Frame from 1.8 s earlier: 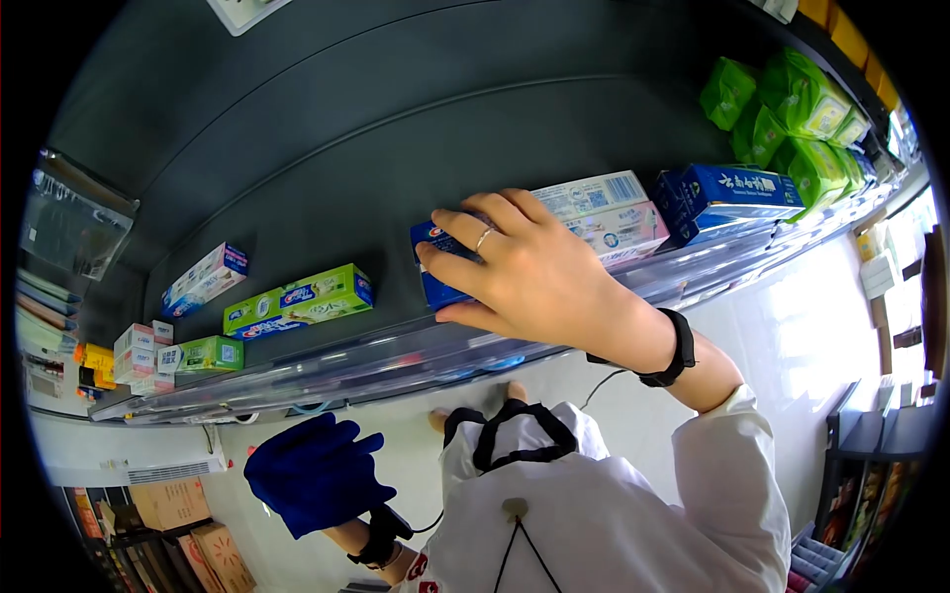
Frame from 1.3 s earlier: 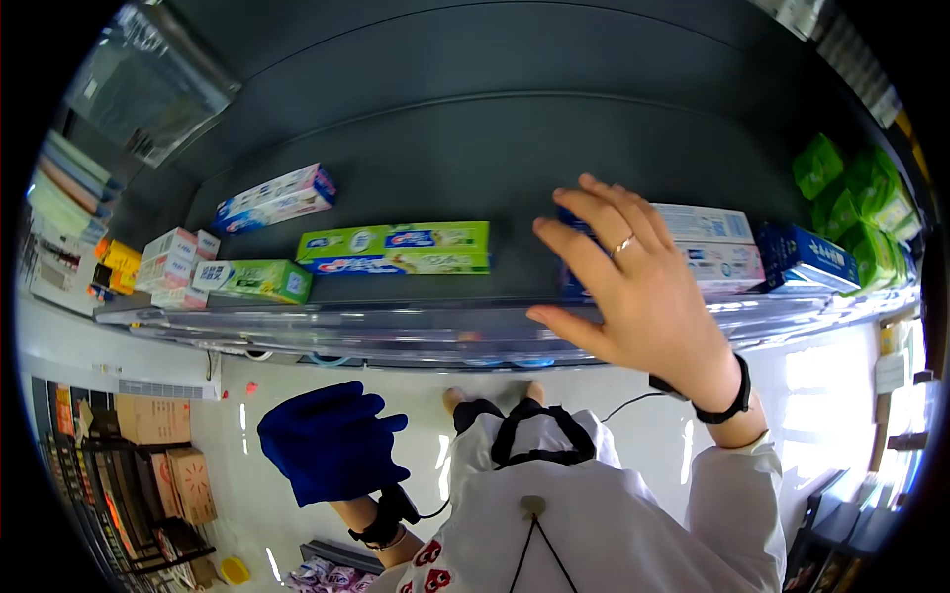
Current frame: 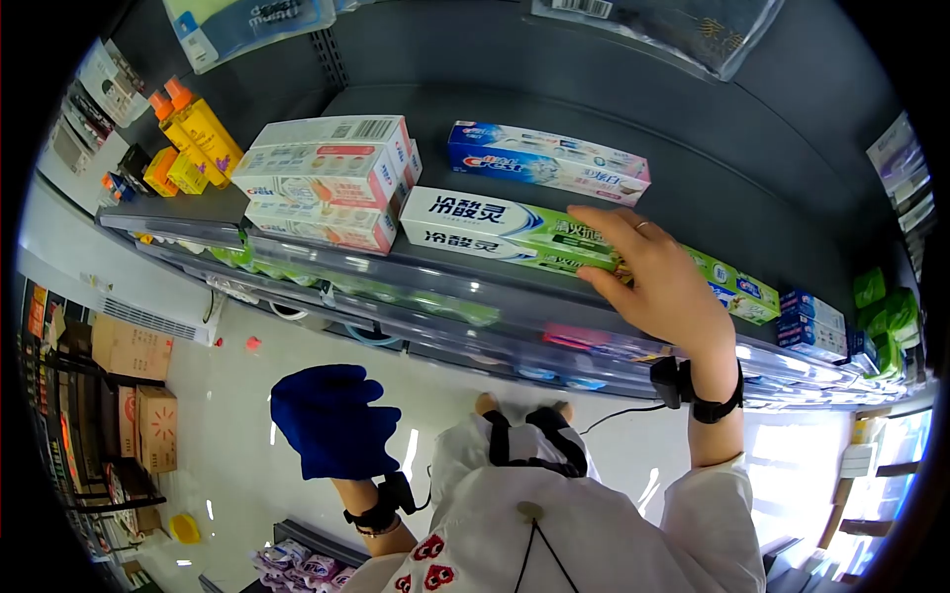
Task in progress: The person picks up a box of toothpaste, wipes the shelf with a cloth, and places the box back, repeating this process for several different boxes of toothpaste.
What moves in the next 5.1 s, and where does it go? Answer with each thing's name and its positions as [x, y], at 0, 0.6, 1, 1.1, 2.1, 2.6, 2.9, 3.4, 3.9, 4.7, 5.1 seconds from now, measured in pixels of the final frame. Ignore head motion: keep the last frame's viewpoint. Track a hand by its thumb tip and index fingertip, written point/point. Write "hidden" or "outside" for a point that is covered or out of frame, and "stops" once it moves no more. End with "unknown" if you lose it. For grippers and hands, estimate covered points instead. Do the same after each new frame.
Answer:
blue, white and pink Crest toothpaste box: [551, 162] [551, 162] [551, 162] [551, 162] [550, 162] [579, 175] [392, 246] [397, 407] [689, 464] [780, 470] [762, 472]
blue cleaning cloth mitt: [334, 420] [328, 405] [325, 400] [325, 403] [347, 404] [355, 411] [366, 414] [460, 428] [684, 495] [792, 502] [789, 480]
left hand: [378, 391]/[365, 384] [378, 396]/[365, 371] [350, 378]/[354, 360] [358, 381]/[354, 360] [395, 404]/[385, 376] [410, 412]/[403, 388] [419, 408]/[403, 379] [452, 441]/[435, 409] [679, 500]/[681, 451] [805, 488]/[804, 451] [797, 491]/[801, 450]
right hand: [588, 267]/[580, 208] [594, 301]/[579, 233] [711, 260]/[716, 238] [712, 277]/[717, 268] [635, 184]/[626, 132] [692, 228]/[694, 180] [538, 370]/[566, 284] [519, 462]/[491, 424] [760, 469]/[783, 414] [807, 496]/[834, 459] [778, 489]/[797, 464]

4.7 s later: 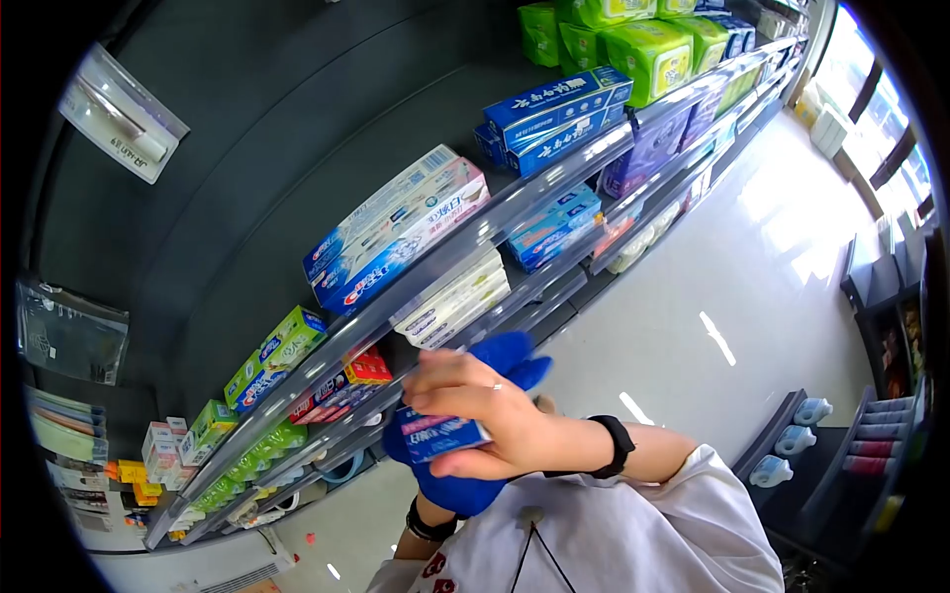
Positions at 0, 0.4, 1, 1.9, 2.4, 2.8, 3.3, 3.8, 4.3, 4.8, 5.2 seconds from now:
blue, white and pink Crest toothpaste box: [442, 430] [456, 432] [552, 323] [426, 343] [365, 213] [370, 210] [368, 209] [369, 201] stops
blue cleaning cloth mitt: [466, 471] [440, 446] [445, 421] [376, 457] [367, 478] [366, 476] [378, 464] [430, 425] [411, 414] [286, 364] [295, 365]
left hand: [508, 426]/[465, 378] [529, 422]/[466, 377] [522, 389]/[436, 356] [380, 424]/[365, 406] [364, 455]/[350, 441] [370, 452]/[358, 438] [397, 439]/[384, 423] [479, 402]/[473, 382] [327, 458]/[309, 435] [236, 355]/[239, 364] [283, 378]/[268, 343]
right hand: [433, 475]/[420, 400] [444, 459]/[433, 419] [638, 307]/[605, 238] [484, 331]/[449, 275] [401, 195]/[381, 158] [406, 187]/[387, 153] [403, 184]/[372, 121] [491, 427]/[455, 362] [496, 404]/[467, 329] [342, 420]/[300, 352] [358, 422]/[329, 368]

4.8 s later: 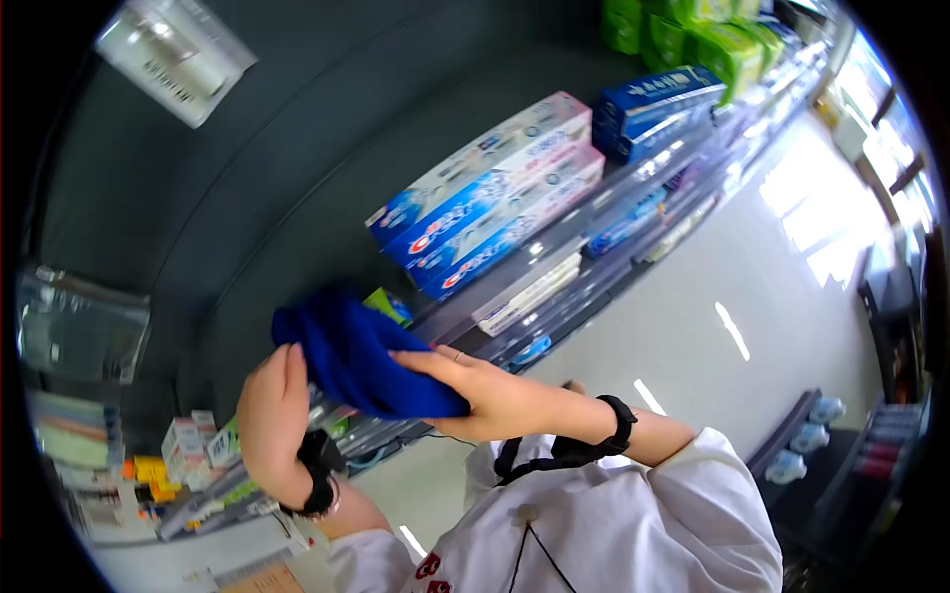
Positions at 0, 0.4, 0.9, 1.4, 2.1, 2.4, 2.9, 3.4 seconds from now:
blue cleaning cloth mitt: [361, 357] [372, 358] [340, 350] [368, 354] stops
dark blue Yunnan Baiyao toothpaste boxes: [662, 108] [662, 108] [662, 108] [662, 108] [662, 108] [665, 95] [644, 101] [730, 104]
left hand: [294, 348]/[294, 356] [361, 375]/[342, 334] [292, 338]/[289, 319] [309, 369]/[281, 331] [674, 150]/[601, 123] [654, 110]/[582, 99] [613, 110]/[590, 97] [781, 139]/[637, 81]
right hand: [434, 420]/[391, 345] [442, 420]/[418, 362] [387, 424]/[357, 370] [490, 396]/[476, 327] [729, 86]/[715, 66] [719, 83]/[707, 59] [703, 61]/[679, 60] [782, 92]/[738, 49]

